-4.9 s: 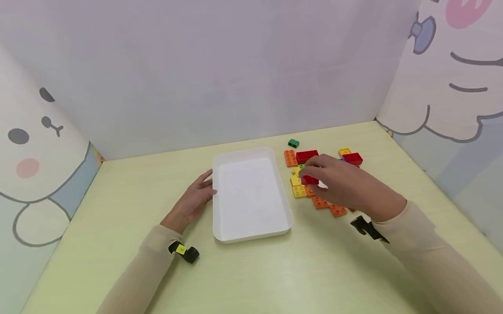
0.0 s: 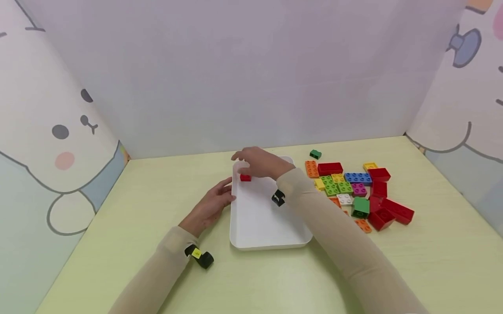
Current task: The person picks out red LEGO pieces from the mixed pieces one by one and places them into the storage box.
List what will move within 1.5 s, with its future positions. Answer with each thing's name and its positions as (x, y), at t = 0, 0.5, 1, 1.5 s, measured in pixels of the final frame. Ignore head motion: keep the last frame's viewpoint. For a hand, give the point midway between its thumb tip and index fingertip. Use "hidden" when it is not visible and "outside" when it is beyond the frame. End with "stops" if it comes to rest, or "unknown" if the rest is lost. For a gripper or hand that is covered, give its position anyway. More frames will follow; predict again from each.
right hand: (241, 166) (241, 156) (252, 158) (273, 159)

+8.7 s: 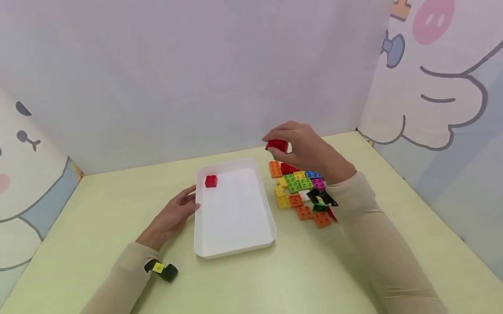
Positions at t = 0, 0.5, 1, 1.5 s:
red brick with curved end: (277, 146) (264, 149) (243, 152) (229, 148)
right hand: (273, 149) (259, 154) (239, 154) (226, 151)

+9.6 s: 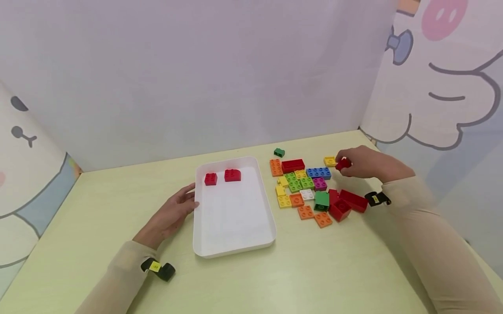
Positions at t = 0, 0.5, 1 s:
red brick with curved end: (343, 164) (341, 157) (316, 146)
right hand: (342, 169) (338, 162) (314, 152)

